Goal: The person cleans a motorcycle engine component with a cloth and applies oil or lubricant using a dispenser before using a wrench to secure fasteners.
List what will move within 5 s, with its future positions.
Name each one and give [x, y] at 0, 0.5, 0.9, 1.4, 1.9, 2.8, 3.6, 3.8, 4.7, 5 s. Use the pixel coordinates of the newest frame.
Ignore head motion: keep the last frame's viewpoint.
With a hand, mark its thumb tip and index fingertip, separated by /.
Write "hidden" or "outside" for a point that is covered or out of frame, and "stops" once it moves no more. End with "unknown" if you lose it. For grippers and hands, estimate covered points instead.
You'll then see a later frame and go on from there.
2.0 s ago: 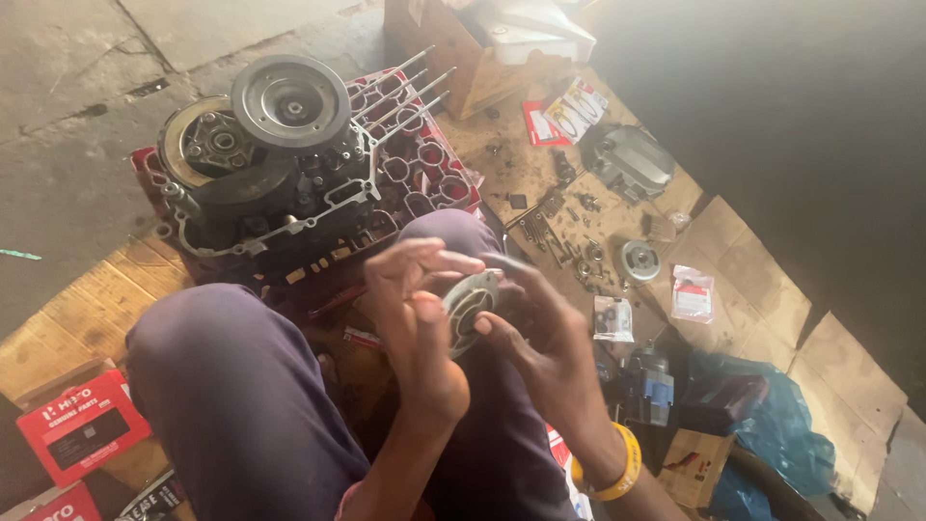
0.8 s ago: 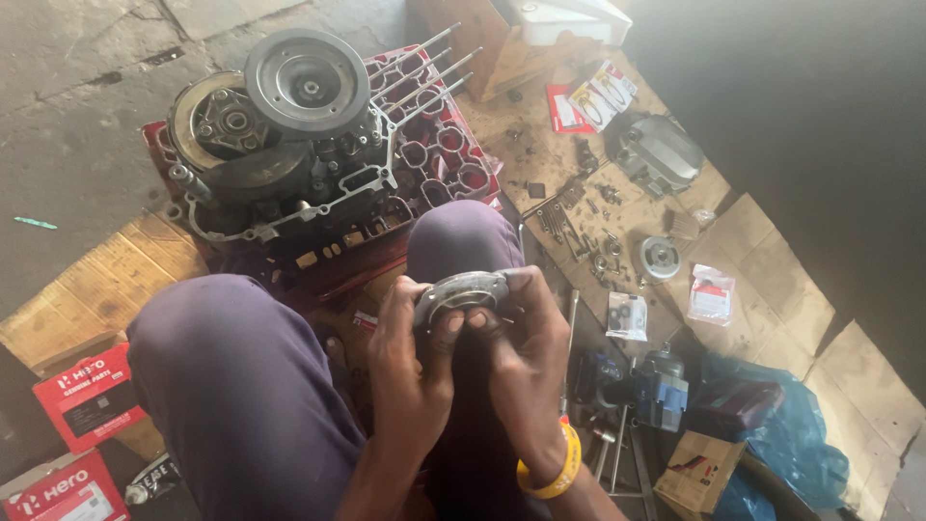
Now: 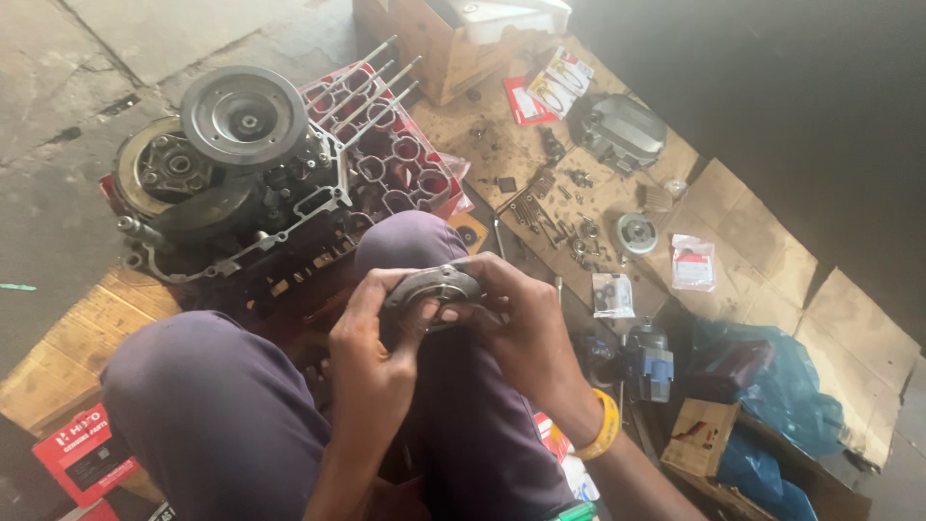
round metal bearing plate: [433, 295] [442, 287] [418, 277] [427, 265] [421, 270] [429, 262] [312, 307] [301, 334] [263, 358] [267, 357]
silver ring spanner: [558, 307] [558, 307] [558, 307] [558, 307] [554, 300] [509, 281] [496, 282] [463, 302] [358, 378] [415, 364]
left hand: [435, 298]/[420, 281] [436, 290]/[418, 282] [423, 266]/[404, 250] [461, 297]/[417, 220] [468, 307]/[403, 210] [468, 294]/[395, 173] [353, 326]/[280, 259] [344, 343]/[262, 282] [316, 376]/[217, 308] [320, 380]/[224, 310]
right hand: [454, 310]/[449, 276] [476, 299]/[465, 259] [482, 315]/[487, 276] [532, 353]/[531, 355] [566, 313]/[565, 296] [533, 318]/[520, 275] [520, 341]/[497, 314] [488, 360]/[470, 338] [409, 416]/[378, 381] [423, 412]/[401, 366]

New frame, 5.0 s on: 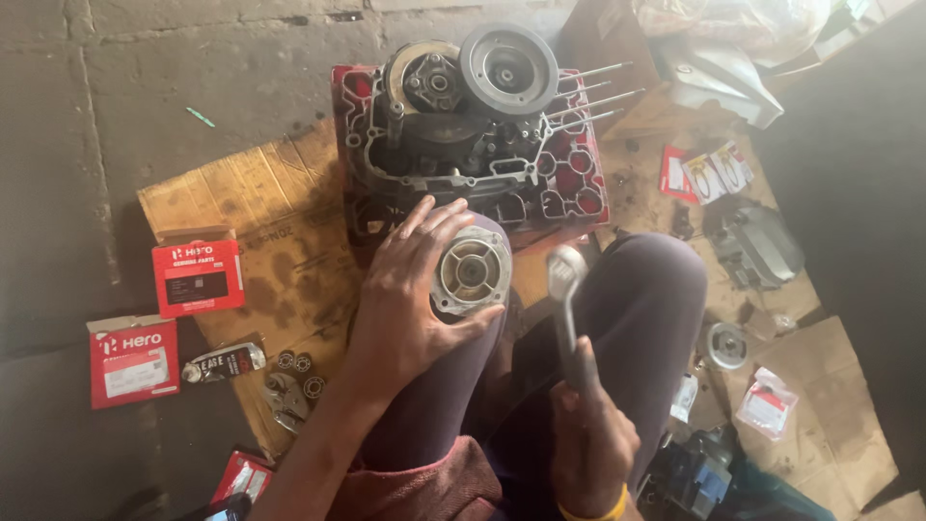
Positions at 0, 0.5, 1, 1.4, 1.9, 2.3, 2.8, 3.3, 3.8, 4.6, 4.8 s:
round metal bearing plate: [470, 271] [468, 269] [469, 261] [468, 262] [472, 255] [467, 263] [469, 257] [474, 253] [474, 251] [472, 254] [477, 241]
silver ring spanner: [572, 340] [528, 326] [496, 311] [521, 322] [495, 306] [538, 323] [520, 313] [497, 303] [503, 297] [545, 311] [532, 287]
left hand: [494, 311]/[466, 216] [494, 307]/[462, 212] [488, 305]/[461, 209] [492, 298]/[463, 203] [488, 298]/[464, 204] [489, 296]/[465, 201] [490, 295]/[467, 201] stops
right hand: [550, 383]/[556, 336] [558, 378]/[563, 334] [519, 378]/[515, 327] [548, 364]/[550, 316] [525, 378]/[520, 331] [541, 349]/[550, 301] [540, 333]/[566, 301] [521, 362]/[518, 345] [524, 347]/[537, 307] [532, 333]/[547, 306] [541, 339]/[559, 293]

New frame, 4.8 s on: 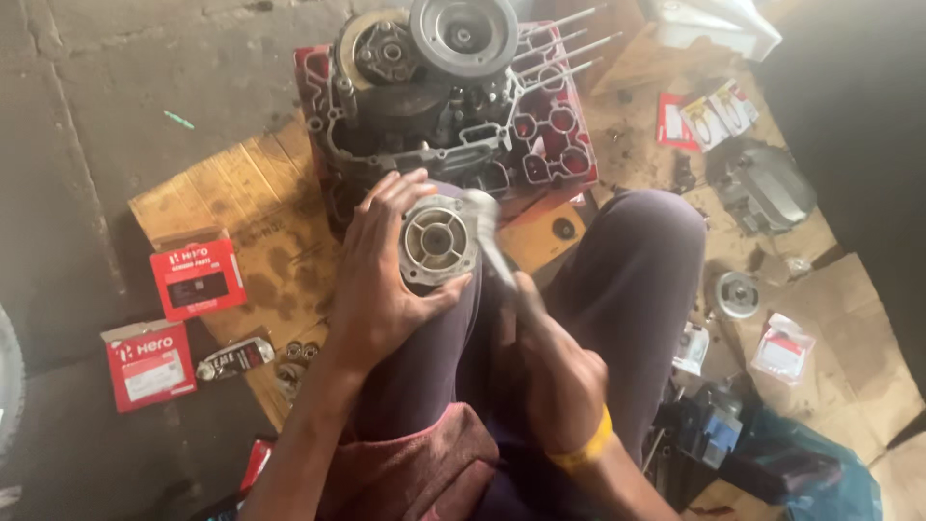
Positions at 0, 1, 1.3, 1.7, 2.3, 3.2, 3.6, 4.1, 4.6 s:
round metal bearing plate: [437, 239] [403, 249] [410, 257] [412, 259] [406, 257] [397, 258] [403, 255] [408, 247] [401, 261]
silver ring spanner: [506, 278] [515, 274] [466, 294] [532, 302] [450, 289] [474, 306] [467, 305] [481, 295] [456, 307]
left hand: [461, 285]/[425, 195] [425, 325]/[408, 169] [431, 322]/[420, 201] [431, 320]/[420, 206] [432, 313]/[417, 204] [422, 318]/[406, 204] [425, 320]/[413, 202] [427, 317]/[414, 199] [429, 323]/[414, 206]
right hand: [515, 332]/[525, 284] [536, 342]/[539, 290] [495, 345]/[491, 292] [493, 345]/[482, 316] [486, 354]/[474, 309] [504, 360]/[503, 310] [484, 357]/[478, 309] [493, 356]/[488, 327] [488, 369]/[477, 346]

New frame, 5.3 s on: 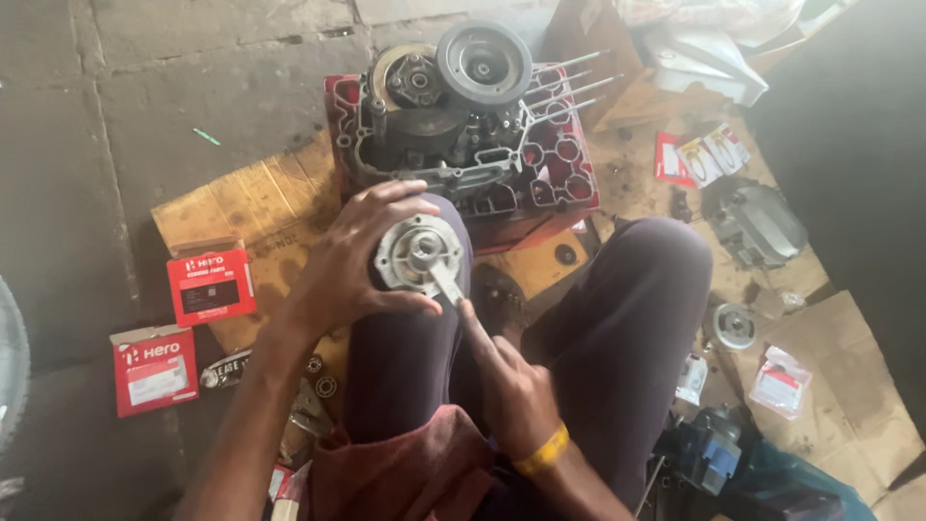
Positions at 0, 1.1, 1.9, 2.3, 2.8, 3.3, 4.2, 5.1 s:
round metal bearing plate: [418, 256] [418, 256] [408, 249] [408, 245] [413, 243] [368, 187] [413, 248] [406, 253]
silver ring spanner: [459, 301] [452, 294] [545, 330] [533, 357] [501, 357] [501, 356] [498, 312] [475, 292]
left hand: [437, 315]/[428, 209] [437, 313]/[427, 209] [434, 320]/[404, 191] [432, 307]/[406, 220] [427, 295]/[414, 253] [341, 186]/[346, 177] [445, 291]/[395, 190] [428, 300]/[393, 198]
right hand: [494, 367]/[487, 329] [490, 366]/[473, 314] [559, 380]/[571, 332] [551, 406]/[556, 361] [526, 401]/[530, 358] [528, 403]/[532, 359] [516, 368]/[521, 320] [475, 337]/[466, 299]

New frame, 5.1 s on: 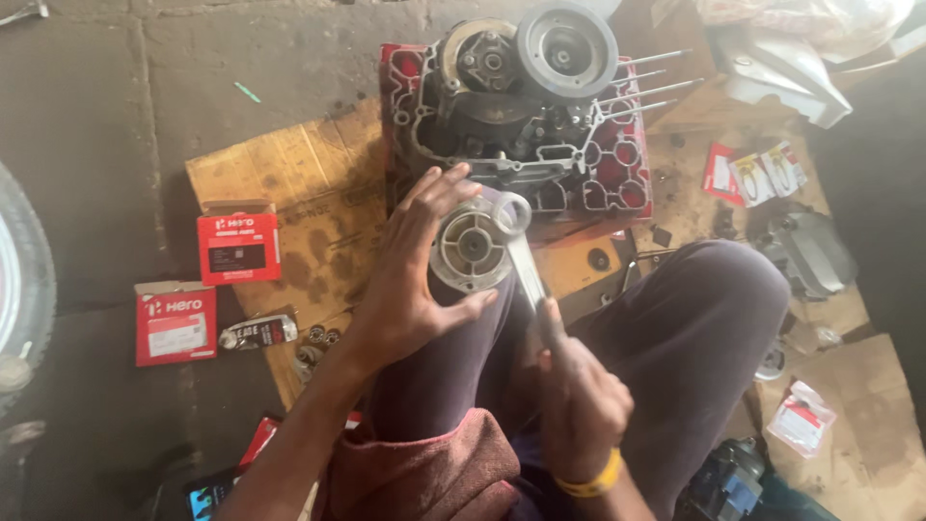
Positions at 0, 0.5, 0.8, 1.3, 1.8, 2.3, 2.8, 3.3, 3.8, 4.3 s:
round metal bearing plate: [473, 245] [464, 244] [463, 240] [454, 255] [453, 243] [451, 239] [452, 236] [454, 246] stops
silver ring spanner: [537, 294] [523, 299] [509, 290] [541, 312] [508, 295] [478, 286] [484, 279] [515, 222] [521, 237] [527, 255]
left hand: [487, 296]/[469, 184] [423, 210]/[462, 186] [428, 208]/[461, 186] [415, 208]/[453, 188] [409, 210]/[445, 190] [408, 204]/[445, 184] [405, 205]/[440, 183] [442, 237]/[439, 180] [468, 287]/[441, 184] [465, 298]/[449, 195]
right hand: [529, 341]/[527, 300] [542, 354]/[554, 322] [520, 360]/[524, 314] [535, 362]/[537, 325] [522, 361]/[523, 330] [510, 371]/[503, 319] [510, 349]/[513, 293] [506, 276]/[500, 259] [529, 295]/[547, 238] [541, 317]/[540, 294]

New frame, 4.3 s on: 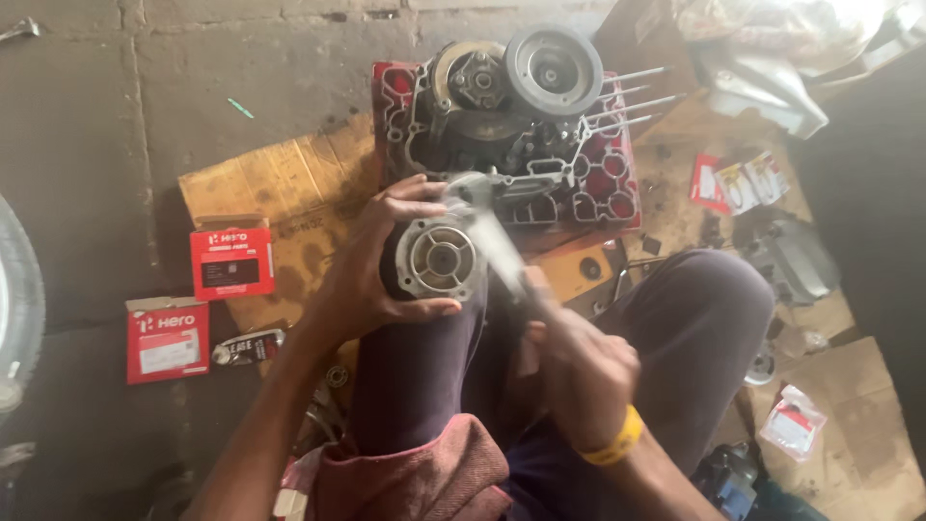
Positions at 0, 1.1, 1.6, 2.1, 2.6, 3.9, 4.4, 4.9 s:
round metal bearing plate: [440, 259] [437, 257] [426, 258] [433, 257] [428, 255] [418, 258] [394, 284] [311, 313]
silver ring spanner: [511, 268] [507, 289] [483, 287] [470, 292] [496, 299] [504, 286] [448, 436] [537, 190]
reddish cloth rag: [412, 472] [412, 472] [412, 472] [412, 472] [412, 472] [412, 472] [412, 472] [403, 254]
left hand: [453, 311]/[435, 213] [450, 307]/[424, 208] [447, 307]/[421, 210] [447, 304]/[419, 210] [449, 307]/[419, 210] [439, 300]/[407, 205] [371, 269]/[351, 249] [234, 306]/[221, 253]
right hand: [527, 327]/[525, 304] [520, 343]/[516, 309] [517, 349]/[511, 319] [515, 363]/[499, 331] [533, 354]/[526, 317] [520, 331]/[528, 292] [472, 463]/[458, 430] [446, 240]/[458, 239]

